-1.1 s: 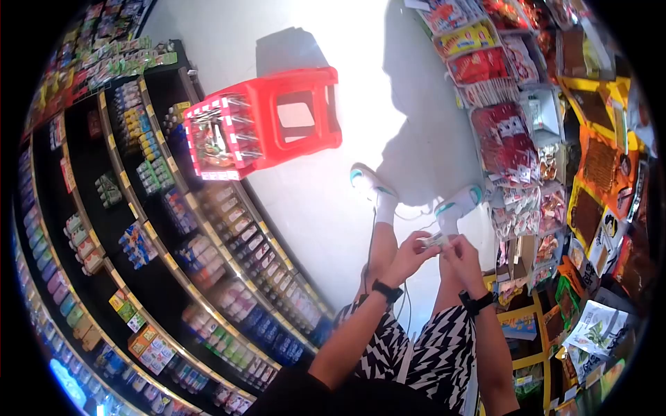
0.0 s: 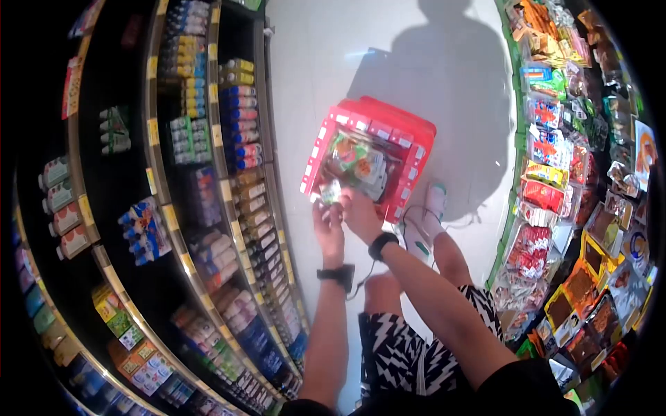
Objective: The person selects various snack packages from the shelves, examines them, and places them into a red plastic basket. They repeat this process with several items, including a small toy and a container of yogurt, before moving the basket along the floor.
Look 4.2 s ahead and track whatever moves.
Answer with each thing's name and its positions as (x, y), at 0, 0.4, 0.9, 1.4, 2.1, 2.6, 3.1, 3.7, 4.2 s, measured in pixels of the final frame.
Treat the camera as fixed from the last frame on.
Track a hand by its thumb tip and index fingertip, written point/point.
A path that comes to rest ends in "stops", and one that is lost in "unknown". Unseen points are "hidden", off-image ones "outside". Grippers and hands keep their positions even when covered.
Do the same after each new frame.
left hand: (334, 204)/(318, 196) (337, 205)/(327, 189) (332, 278)/(334, 263) (370, 309)/(372, 296) (469, 337)/(469, 326) (535, 345)/(537, 327) (582, 330)/(581, 319) unknown
right hand: (341, 195)/(342, 194) (332, 198)/(336, 191) (432, 297)/(434, 296) (444, 338)/(443, 332) (481, 351)/(480, 344) (511, 348)/(511, 341) (558, 358)/(560, 350) unknown

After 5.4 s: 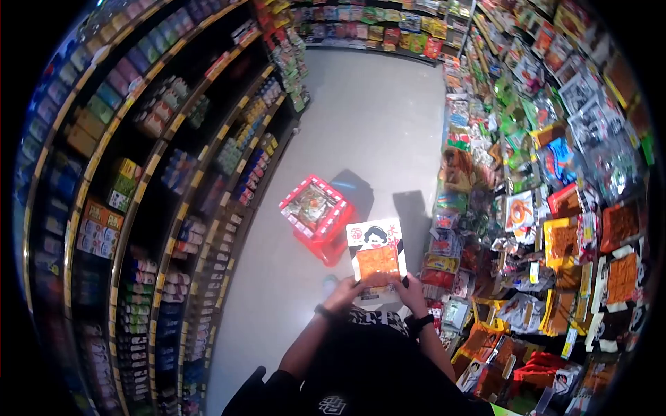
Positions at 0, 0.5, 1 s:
white and orange snack pack with cartoon face: (377, 259) (314, 243) (307, 225)
left hand: (366, 282)/(367, 282) (314, 261)/(315, 260) (307, 247)/(307, 251)
right hand: (392, 279)/(400, 278) (341, 253)/(346, 252) (327, 230)/(333, 231)

